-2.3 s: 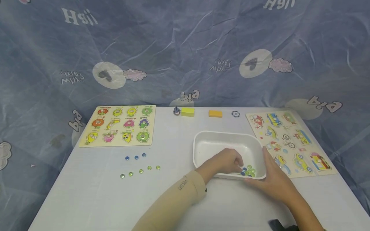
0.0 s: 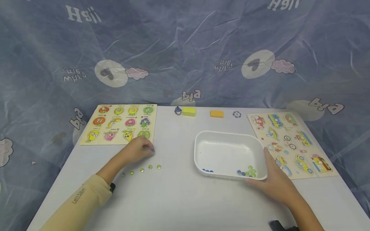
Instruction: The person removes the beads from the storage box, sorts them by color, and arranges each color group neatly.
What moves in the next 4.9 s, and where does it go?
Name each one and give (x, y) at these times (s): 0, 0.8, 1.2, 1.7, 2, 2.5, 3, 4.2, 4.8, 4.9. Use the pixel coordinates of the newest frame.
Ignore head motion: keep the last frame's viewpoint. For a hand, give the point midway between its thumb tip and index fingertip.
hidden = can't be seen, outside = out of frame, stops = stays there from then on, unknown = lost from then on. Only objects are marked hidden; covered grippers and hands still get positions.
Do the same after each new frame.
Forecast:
blue glass bead: (239, 172) (239, 172) (239, 172) (239, 172) (239, 172) (239, 172) (239, 172) hidden (225, 144) (216, 139)
left hand: (157, 152) (157, 154) (158, 151) (202, 152) (236, 158) (248, 166) (249, 168) (244, 172) (229, 145) (219, 140)

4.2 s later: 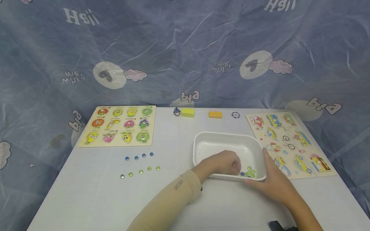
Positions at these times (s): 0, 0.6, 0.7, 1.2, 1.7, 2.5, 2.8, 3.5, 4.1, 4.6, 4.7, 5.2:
blue glass bead: hidden (223, 144) (214, 139) (162, 138) (160, 149) (161, 151) stops
left hand: (243, 172) (227, 145) (217, 140) (167, 138) (165, 151) (166, 153) (166, 154) (166, 153) (190, 147) (230, 161) (237, 164) (247, 172)

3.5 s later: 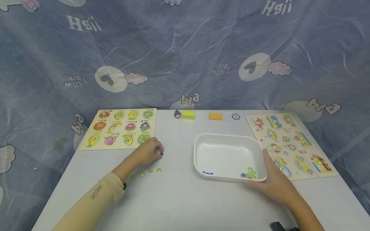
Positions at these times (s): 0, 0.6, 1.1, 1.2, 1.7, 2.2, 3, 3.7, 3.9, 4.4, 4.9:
blue glass bead: (243, 175) (243, 175) (243, 175) (243, 175) (243, 175) (243, 175) hidden hidden (247, 162) (215, 141) (172, 137)
left hand: (166, 155) (190, 148) (230, 162) (237, 165) (247, 173) (246, 175) (249, 176) (249, 172) (250, 163) (218, 142) (176, 137)

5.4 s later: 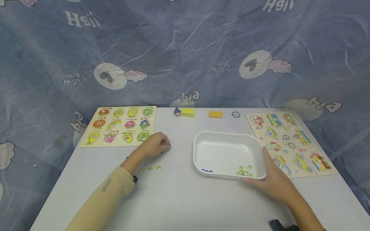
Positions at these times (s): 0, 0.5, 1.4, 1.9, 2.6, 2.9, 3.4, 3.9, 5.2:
left hand: (174, 146) (174, 149) (174, 151) (177, 144) (235, 158) (240, 169) (239, 174) (242, 174) (244, 160)

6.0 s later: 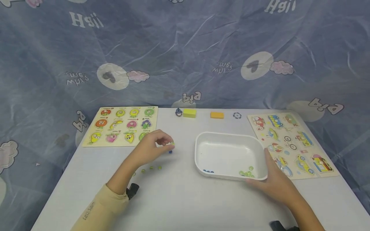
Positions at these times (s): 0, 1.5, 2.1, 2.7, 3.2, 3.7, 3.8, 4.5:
green glass bead: (173, 144) (169, 164) stops
left hand: (178, 146) (174, 166) (175, 164) (219, 158) (244, 164) (246, 170) (246, 171) (247, 173)

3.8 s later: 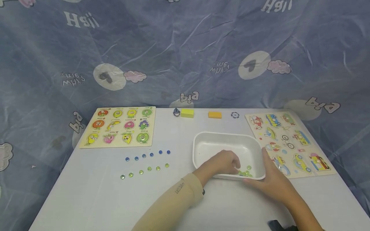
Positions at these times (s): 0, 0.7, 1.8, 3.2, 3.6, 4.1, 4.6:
green glass bead: hidden hidden (219, 145) (120, 179) (120, 182) (119, 187) (118, 188)
left hand: (244, 171) (245, 173) (223, 147) (125, 181) (125, 184) (123, 189) (123, 190)

